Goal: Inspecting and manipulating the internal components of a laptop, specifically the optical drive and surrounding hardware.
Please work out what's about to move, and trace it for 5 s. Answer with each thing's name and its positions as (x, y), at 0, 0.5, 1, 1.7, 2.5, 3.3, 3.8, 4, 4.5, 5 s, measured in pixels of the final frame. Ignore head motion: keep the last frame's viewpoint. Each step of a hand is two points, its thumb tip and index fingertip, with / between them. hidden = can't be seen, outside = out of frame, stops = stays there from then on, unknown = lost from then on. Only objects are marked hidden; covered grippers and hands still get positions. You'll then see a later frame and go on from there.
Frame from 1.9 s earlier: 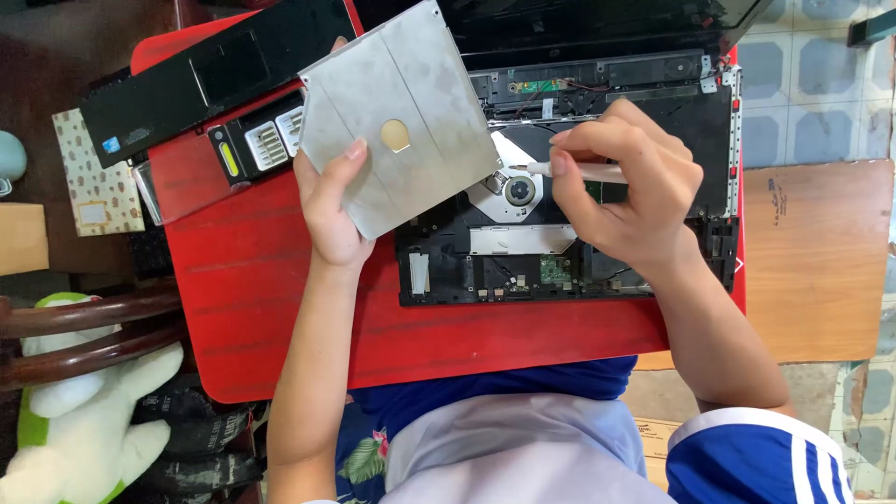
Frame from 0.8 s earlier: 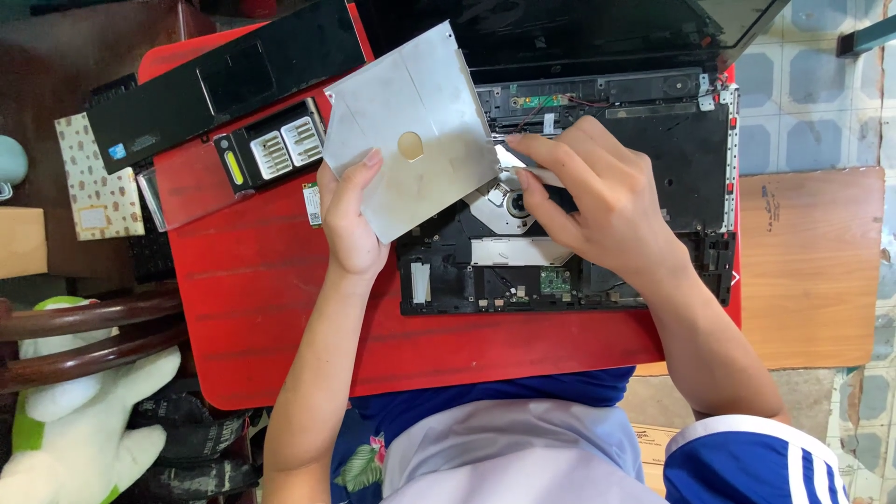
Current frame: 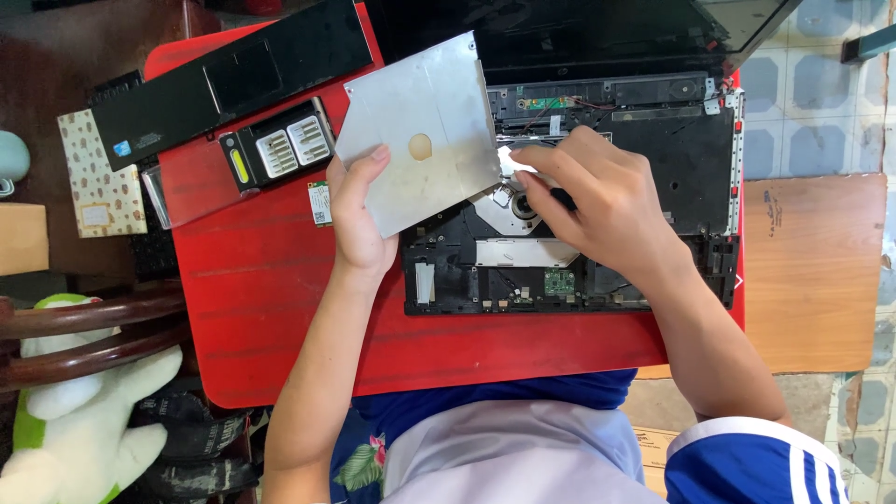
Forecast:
silver metal drive cover plate: (419, 136) (418, 139) (416, 135) (412, 133) (414, 133) (417, 135) (422, 136) (433, 140) (489, 175) (493, 179)
small silver precision screwdriver: (543, 179) (550, 181) (547, 177) (546, 179) (545, 179) (554, 182) (567, 187) (574, 194) (546, 189) (547, 193)
left hand: (383, 155)/(383, 131) (380, 155)/(381, 122) (378, 153)/(382, 126) (372, 152)/(375, 125) (377, 151)/(376, 121) (378, 147)/(380, 117) (382, 148)/(382, 115) (387, 152)/(391, 119) (453, 172)/(457, 138) (461, 175)/(469, 141)
right hand: (525, 170)/(518, 162) (526, 173)/(522, 161) (524, 172)/(522, 158) (528, 170)/(522, 161) (526, 173)/(522, 161) (533, 174)/(527, 165) (544, 174)/(539, 171) (556, 175)/(552, 175) (528, 183)/(525, 175) (529, 183)/(524, 175)

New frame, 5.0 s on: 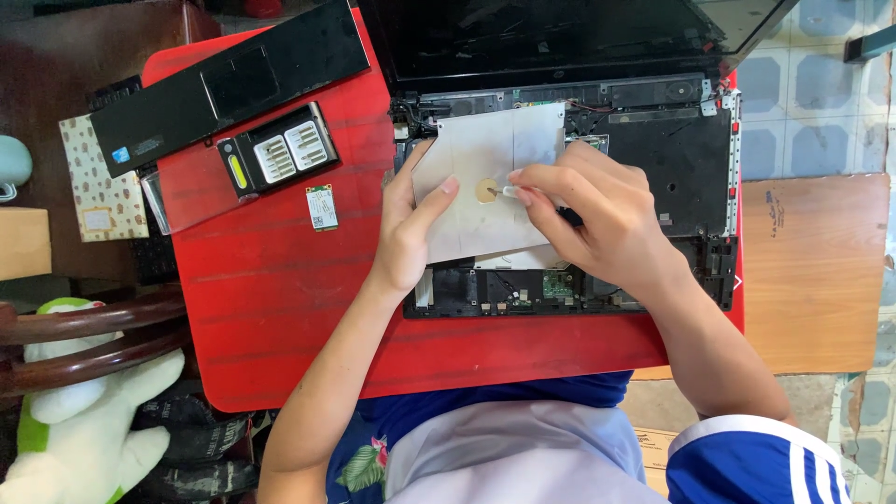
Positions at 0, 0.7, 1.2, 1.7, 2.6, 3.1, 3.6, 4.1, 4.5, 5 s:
right hand: (524, 188)/(519, 180) (521, 193)/(514, 188) (529, 183)/(523, 178) (522, 195)/(512, 187) (528, 182)/(520, 179) (515, 202)/(505, 192) (520, 199)/(508, 194) (523, 196)/(507, 200) (530, 189)/(514, 192) (532, 186)/(514, 190)

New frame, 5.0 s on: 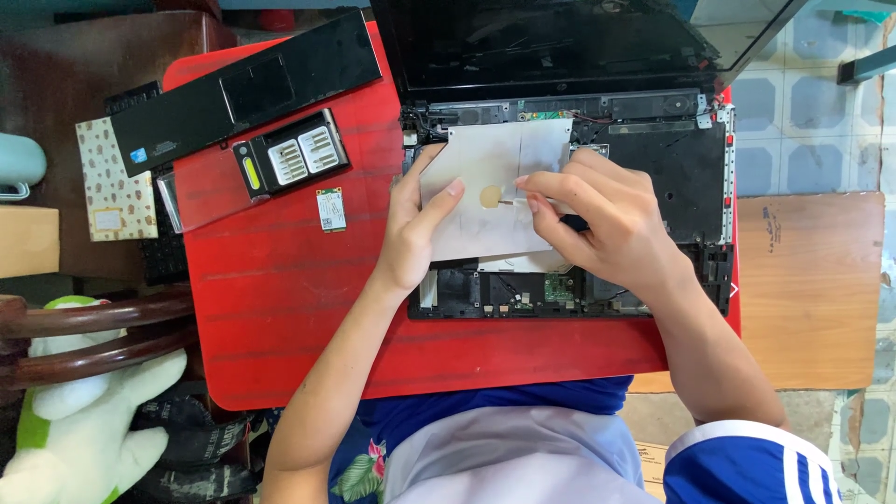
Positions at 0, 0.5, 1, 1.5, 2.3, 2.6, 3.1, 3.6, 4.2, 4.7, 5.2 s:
right hand: (533, 190)/(516, 192) (540, 185)/(522, 188) (535, 187)/(521, 187) (519, 199)/(506, 199) (528, 192)/(513, 195) (537, 201)/(525, 209) (534, 188)/(517, 188) stops

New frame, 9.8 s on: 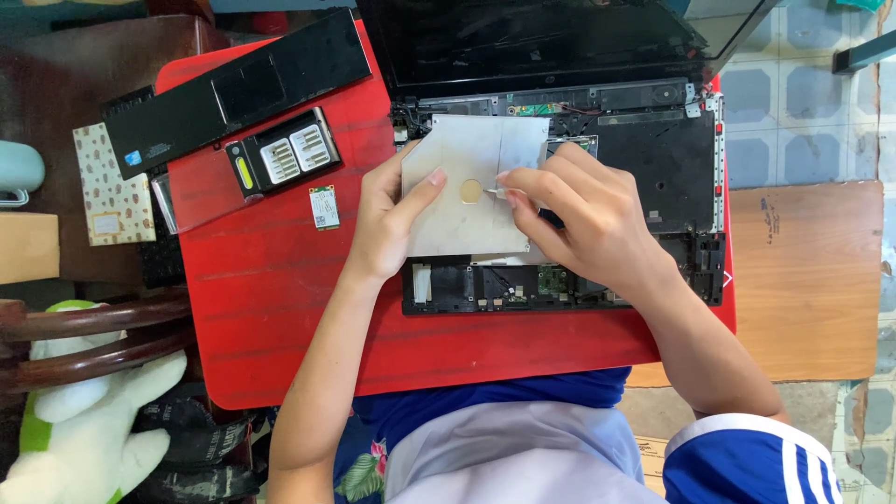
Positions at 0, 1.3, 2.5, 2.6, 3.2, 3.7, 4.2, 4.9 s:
silver metal drive cover plate: (473, 185) (387, 167) (387, 175) (386, 178) stops
small silver precision screwdriver: (535, 200) (629, 133) (632, 129) (633, 129) (627, 141) (629, 136) (627, 131) (569, 175)
left hand: (453, 173)/(465, 161) (343, 135)/(350, 112) (312, 129)/(305, 112) (319, 133)/(310, 112) (476, 178)/(480, 161) (506, 210)/(525, 189) stops
right hand: (513, 187)/(501, 187) (611, 107)/(609, 105) (609, 108)/(606, 100) (610, 106)/(608, 98) (596, 123)/(596, 110) (602, 121)/(598, 105) (604, 121)/(600, 105) (541, 167)/(541, 152)

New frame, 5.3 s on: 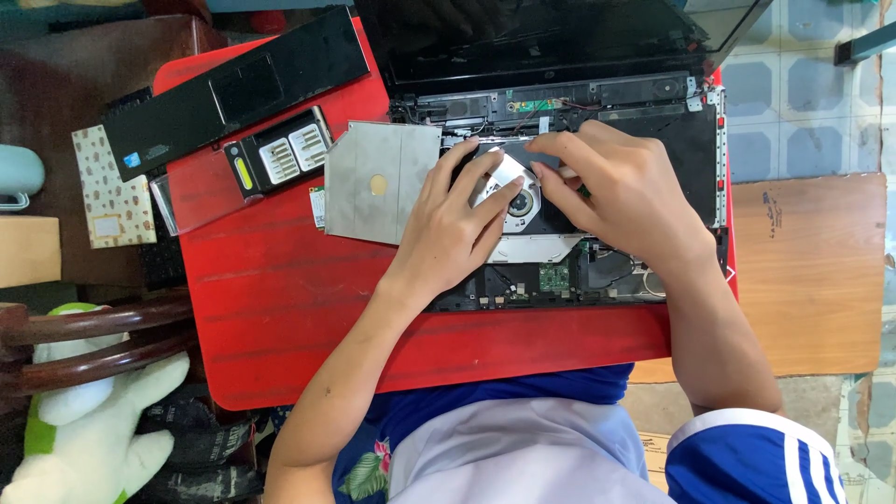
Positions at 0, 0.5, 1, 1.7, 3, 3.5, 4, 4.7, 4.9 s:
right hand: (539, 165)/(538, 150) (539, 164)/(538, 150) (541, 163)/(541, 151) (536, 167)/(536, 165) (526, 180)/(515, 164) (528, 183)/(516, 161) (531, 185)/(511, 158) (540, 191)/(508, 161) (543, 195)/(507, 162)

